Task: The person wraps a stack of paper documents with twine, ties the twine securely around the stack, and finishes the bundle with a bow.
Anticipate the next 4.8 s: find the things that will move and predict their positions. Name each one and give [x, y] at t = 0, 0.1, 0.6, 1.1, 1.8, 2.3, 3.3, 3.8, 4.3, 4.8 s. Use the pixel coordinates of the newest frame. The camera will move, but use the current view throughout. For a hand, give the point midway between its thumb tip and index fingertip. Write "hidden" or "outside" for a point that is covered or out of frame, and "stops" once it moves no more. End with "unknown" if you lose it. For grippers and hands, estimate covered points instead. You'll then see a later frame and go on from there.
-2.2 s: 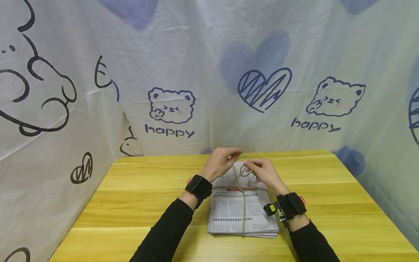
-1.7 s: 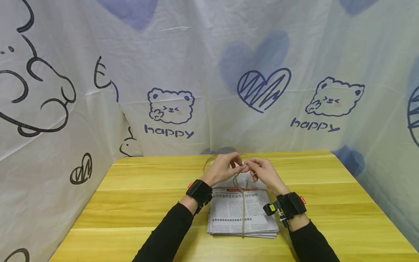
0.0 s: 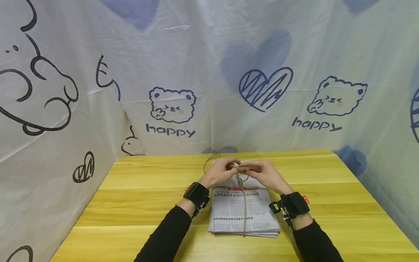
left hand: [237, 164] [237, 165] [224, 167] [216, 172] [204, 182] [195, 189] [189, 190] [195, 187] [203, 182] [204, 163]
right hand: [240, 166] [239, 167] [251, 161] [265, 159] [299, 172] [302, 173] [303, 175] [290, 173] [266, 183] [266, 165]

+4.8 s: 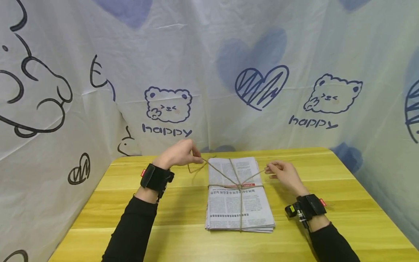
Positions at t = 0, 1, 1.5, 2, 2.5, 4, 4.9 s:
brown twine: [240, 185] [239, 180] stops
left hand: [201, 163] [229, 149] [230, 150] [232, 148] [228, 147] [203, 153] [236, 179]
right hand: [263, 163] [242, 143] [237, 143] [234, 145] [237, 143] [240, 141] [238, 140]

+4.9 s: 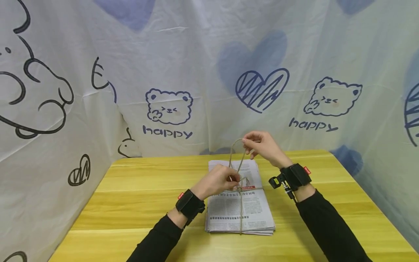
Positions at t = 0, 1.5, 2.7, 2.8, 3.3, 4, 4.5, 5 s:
left hand: [236, 181] [255, 192] [227, 144] [225, 143] [221, 147] [219, 147] [223, 150] [226, 151]
right hand: [239, 142] [234, 144] [236, 144] [237, 147] [239, 188] [236, 182] stops

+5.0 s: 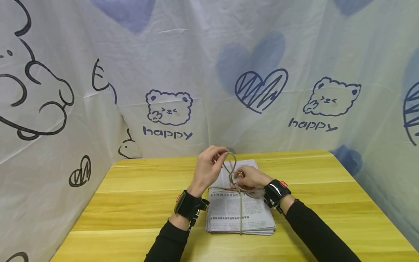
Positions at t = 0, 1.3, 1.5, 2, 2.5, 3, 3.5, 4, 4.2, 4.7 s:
left hand: [225, 152] [231, 171] [231, 178] [232, 186] [233, 188] [231, 190] [232, 187] [228, 192] [225, 193] unknown
right hand: [234, 179] [240, 175] [241, 177] [243, 179] [245, 180] [250, 177] [243, 179] [246, 177] [246, 177] unknown

